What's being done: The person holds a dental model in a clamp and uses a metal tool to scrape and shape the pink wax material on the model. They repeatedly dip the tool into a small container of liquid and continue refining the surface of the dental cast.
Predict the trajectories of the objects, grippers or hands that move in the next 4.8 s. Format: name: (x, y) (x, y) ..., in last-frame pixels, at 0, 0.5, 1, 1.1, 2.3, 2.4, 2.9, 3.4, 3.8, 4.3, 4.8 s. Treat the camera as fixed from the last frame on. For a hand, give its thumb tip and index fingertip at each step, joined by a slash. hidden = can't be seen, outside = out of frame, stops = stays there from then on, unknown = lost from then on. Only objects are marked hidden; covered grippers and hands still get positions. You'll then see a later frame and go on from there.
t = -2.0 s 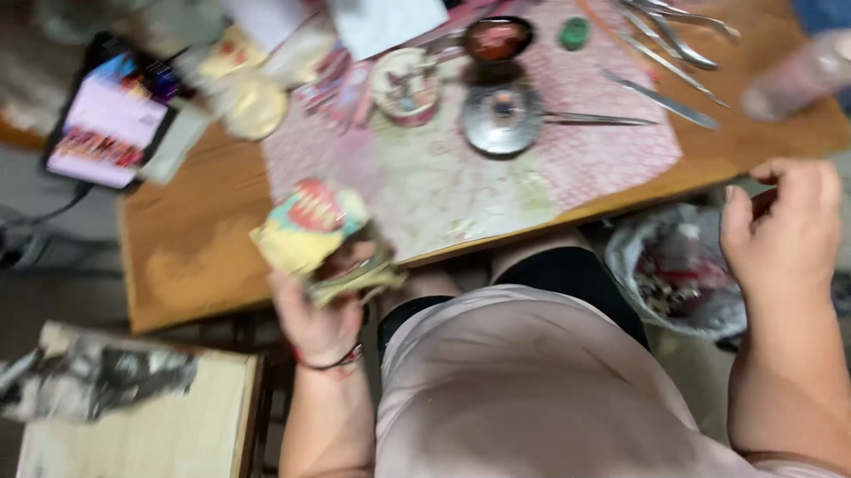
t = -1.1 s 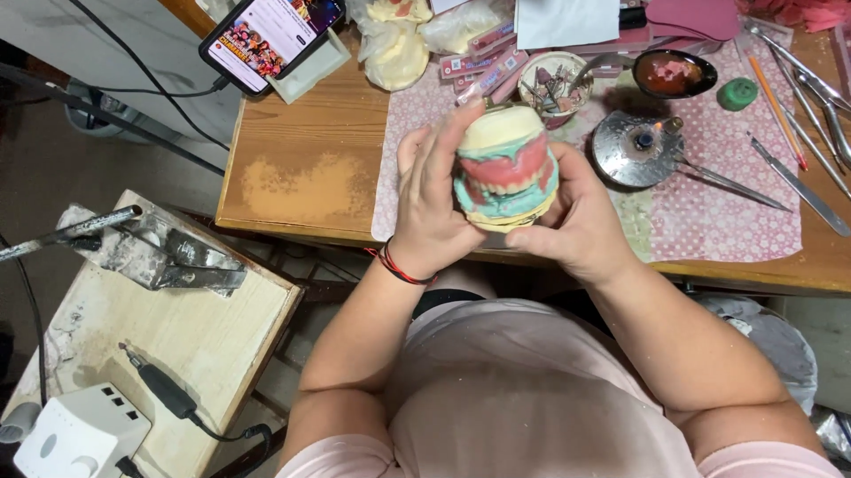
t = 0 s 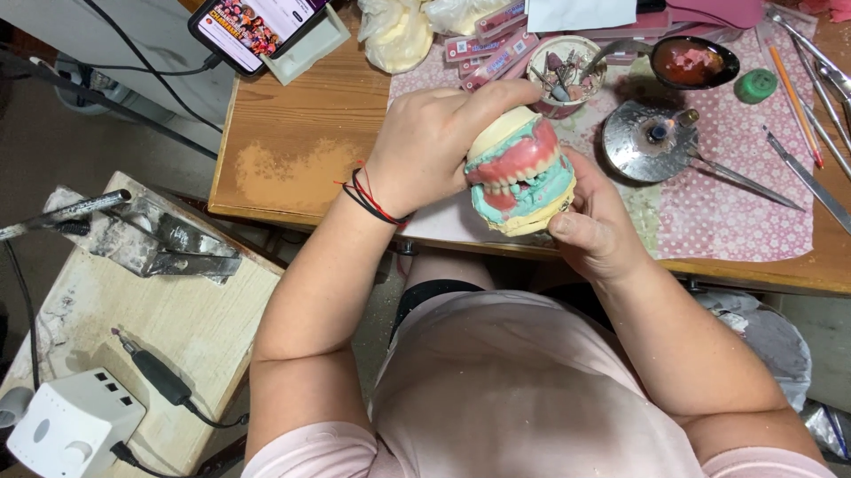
upper denture cast with metal hinge bar: (511, 149) (470, 101) (463, 109) (490, 138) (515, 260) (518, 265) (501, 238) (274, 131) (310, 132) (301, 132) (308, 135)
lower denture cast on brass articulator frame: (527, 202) (519, 212) (508, 232) (514, 243) (563, 279) (567, 279) (547, 273) (539, 229) (542, 224) (552, 211) (560, 231)
left hand: (494, 148)/(531, 96) (504, 129)/(492, 69) (503, 136)/(490, 76) (525, 166)/(517, 101) (525, 237)/(540, 201) (531, 237)/(547, 208) (523, 229)/(530, 183) (327, 131)/(277, 115) (337, 149)/(291, 119) (330, 152)/(278, 138) (556, 283)/(522, 166)
right hand: (551, 223)/(524, 153) (534, 253)/(527, 165) (565, 154)/(529, 155) (561, 149)/(518, 157) (573, 173)/(524, 199) (574, 169)/(528, 196) (585, 170)/(532, 203) (645, 153)/(587, 169) (641, 151)/(603, 170) (661, 144)/(632, 160) (688, 162)/(651, 185)

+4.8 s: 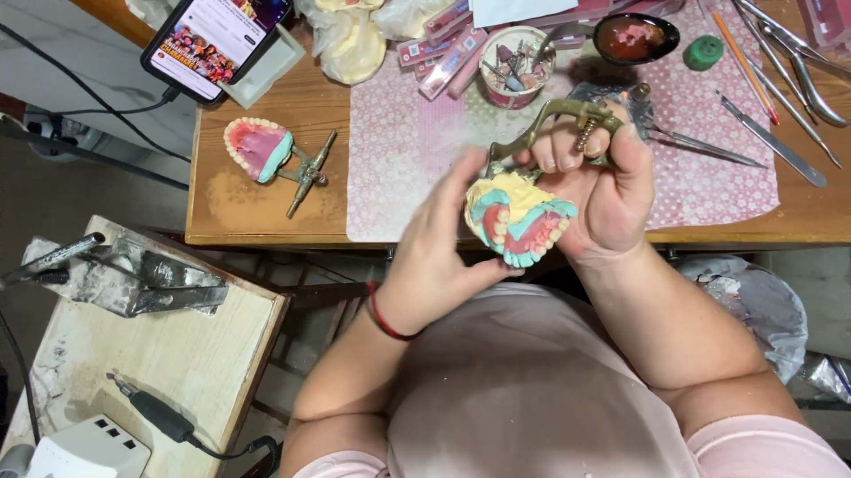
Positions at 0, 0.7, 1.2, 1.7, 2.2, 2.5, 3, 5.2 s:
lower denture cast on brass articulator frame: (519, 212) (508, 214) (508, 215) (499, 192) (493, 182) (490, 184) stops
left hand: (524, 264)/(474, 154) (495, 214)/(497, 173) (483, 228)/(504, 171) (486, 224)/(479, 150) (493, 214)/(474, 143) (486, 218)/(477, 142) (485, 215)/(483, 141) (491, 216)/(465, 143)
right hand: (626, 129)/(596, 157) (553, 200)/(538, 184) (535, 189)/(539, 185) (702, 8)/(690, 17) (666, 42)/(659, 38) (527, 183)/(513, 174) (519, 180)/(527, 182) unknown

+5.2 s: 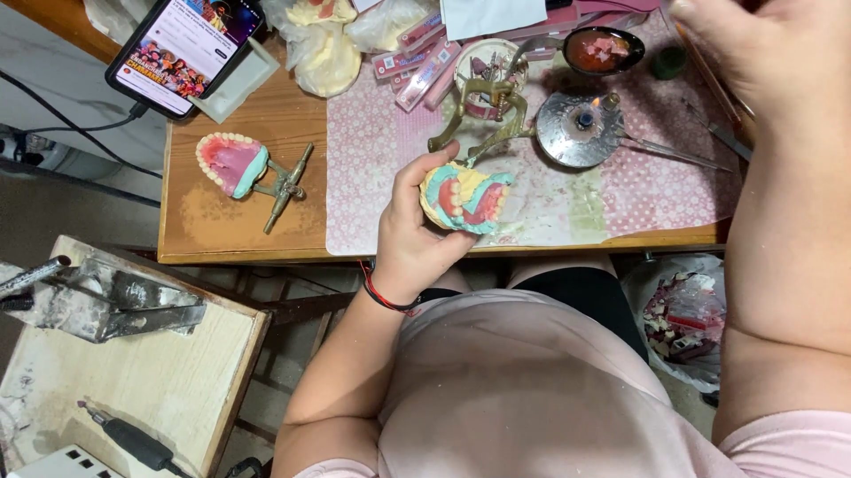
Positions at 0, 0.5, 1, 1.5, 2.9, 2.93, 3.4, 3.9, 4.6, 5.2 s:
lower denture cast on brass articulator frame: (465, 197) (412, 173) (404, 170) (421, 182) (491, 150) (493, 148) (501, 153) (486, 143) stops
metal wax spatula: (675, 154) (665, 148) (654, 146) (629, 139) (698, 90) (698, 90) (702, 90) (701, 90) (689, 91) (696, 77)
round metal alcohol burner: (578, 129) (578, 129) (576, 128) (575, 104) (576, 111) stops
left hand: (473, 229)/(444, 158) (449, 210)/(388, 148) (438, 208)/(377, 150) (451, 221)/(391, 157) (508, 180)/(460, 113) (507, 178)/(460, 113) (511, 183)/(475, 107) (509, 177)/(455, 100) (503, 175)/(456, 100) (501, 174)/(457, 98)

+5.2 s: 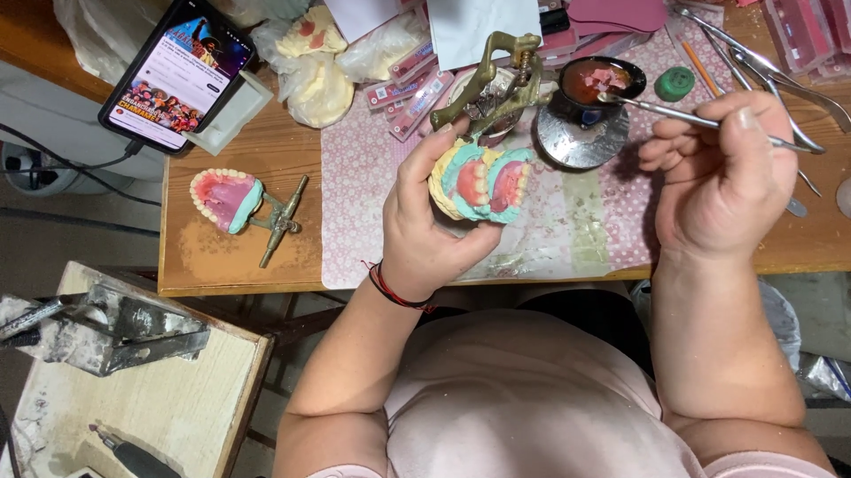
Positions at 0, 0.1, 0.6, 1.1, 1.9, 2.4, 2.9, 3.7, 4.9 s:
metal wax spatula: (707, 122) (702, 120) (702, 126) (647, 175) (624, 201) (632, 193) (703, 135) (662, 176) (609, 201)
right hand: (732, 113)/(707, 116) (723, 107)/(701, 113) (716, 108)/(692, 113) (678, 164)/(651, 168) (641, 204)/(625, 197) (649, 200)/(634, 188) (728, 138)/(697, 131) (697, 166)/(661, 166) (630, 210)/(603, 197)

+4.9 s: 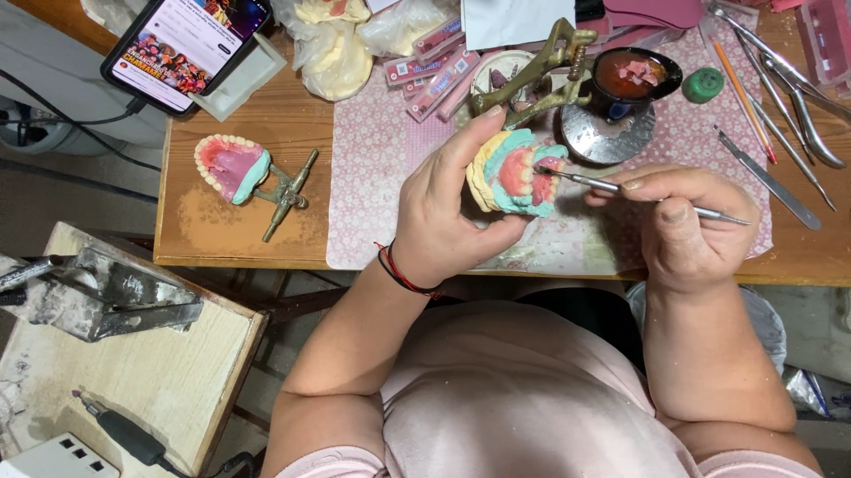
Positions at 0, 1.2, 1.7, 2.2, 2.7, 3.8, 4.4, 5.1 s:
metal wax spatula: (642, 195) (729, 135) (730, 137) (730, 138) (730, 138) (647, 196) (648, 191) (655, 198)
right hand: (666, 205)/(635, 190) (730, 125)/(711, 122) (730, 126)/(711, 123) (729, 128)/(711, 124) (729, 128)/(711, 124) (658, 199)/(626, 191) (660, 195)/(632, 185) (667, 201)/(637, 192)

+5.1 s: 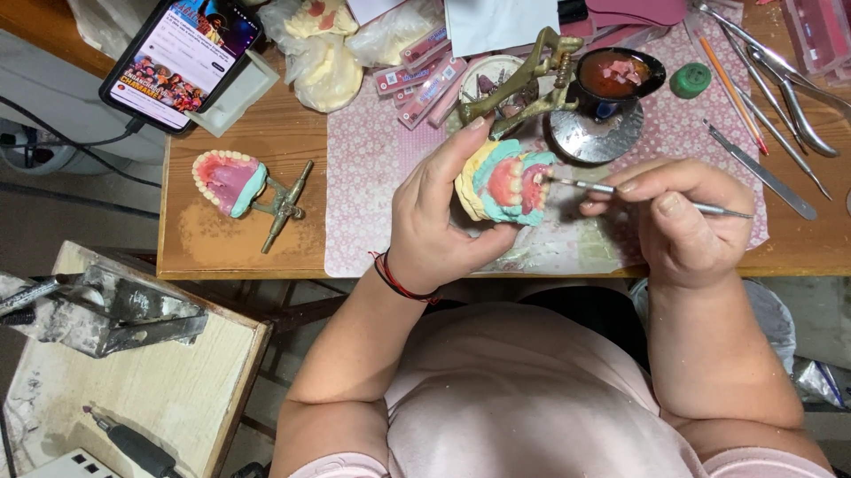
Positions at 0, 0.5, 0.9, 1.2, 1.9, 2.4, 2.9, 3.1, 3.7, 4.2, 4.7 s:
metal wax spatula: (645, 197) (642, 203) (656, 190) (657, 192) (640, 200) (640, 214) (639, 218) (652, 217) (721, 117) (636, 198) (630, 201)
left hand: (506, 211)/(477, 134) (509, 210)/(474, 132) (513, 209)/(473, 131) (520, 212)/(473, 129) (518, 210)/(471, 132) (517, 212)/(466, 137) (523, 210)/(461, 131) (523, 211)/(463, 132) (520, 206)/(463, 132) (506, 210)/(476, 137) (505, 209)/(482, 140)
right hand: (657, 200)/(627, 191) (655, 205)/(625, 197) (666, 197)/(642, 185) (665, 200)/(642, 190) (655, 209)/(622, 192) (657, 220)/(623, 208) (654, 230)/(623, 221) (669, 224)/(638, 214) (736, 98)/(708, 103) (658, 199)/(630, 189) (634, 210)/(611, 191)

